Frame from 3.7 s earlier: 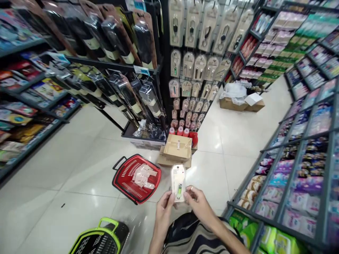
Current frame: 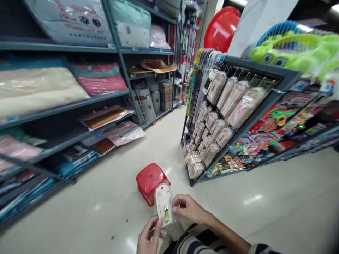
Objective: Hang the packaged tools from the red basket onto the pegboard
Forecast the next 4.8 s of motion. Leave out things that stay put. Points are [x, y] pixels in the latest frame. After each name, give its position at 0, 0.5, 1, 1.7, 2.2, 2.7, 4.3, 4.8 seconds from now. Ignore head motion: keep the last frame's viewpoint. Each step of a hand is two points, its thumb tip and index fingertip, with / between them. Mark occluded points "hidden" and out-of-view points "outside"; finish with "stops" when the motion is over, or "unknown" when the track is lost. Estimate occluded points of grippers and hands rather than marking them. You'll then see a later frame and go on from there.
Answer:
packaged green nail clipper: [164, 205] [108, 144] [76, 131] [26, 200] outside hidden hidden hidden
right hand: [173, 208]/[173, 207] [109, 146]/[113, 150] [69, 135]/[76, 140] [11, 210]/[28, 212] unknown

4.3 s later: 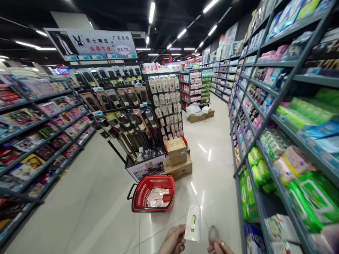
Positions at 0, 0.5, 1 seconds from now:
packaged green nail clipper: [193, 223] [198, 150] [186, 125]
left hand: [190, 225]/[189, 234] [196, 151]/[197, 158] [185, 125]/[185, 129]

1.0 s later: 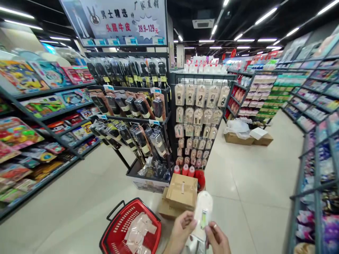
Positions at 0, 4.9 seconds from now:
packaged green nail clipper: [202, 215] [182, 187]
left hand: [197, 223]/[197, 221] [183, 188]/[181, 188]

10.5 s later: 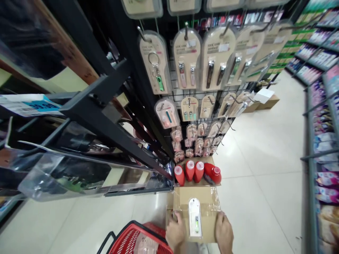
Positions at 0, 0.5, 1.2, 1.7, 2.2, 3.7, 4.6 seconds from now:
right hand: [221, 212]/[219, 213] [222, 212]/[218, 214] [225, 212]/[220, 215] [225, 213]/[221, 215] [224, 213]/[220, 216] [224, 212]/[220, 214] [196, 160]/[196, 160]

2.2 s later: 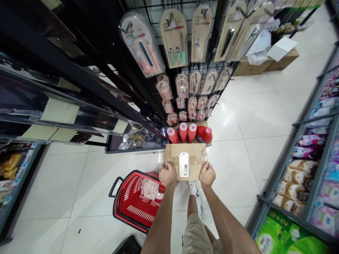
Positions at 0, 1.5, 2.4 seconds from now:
right hand: [208, 163]/[204, 165] [208, 162]/[205, 164] [186, 121]/[187, 121]

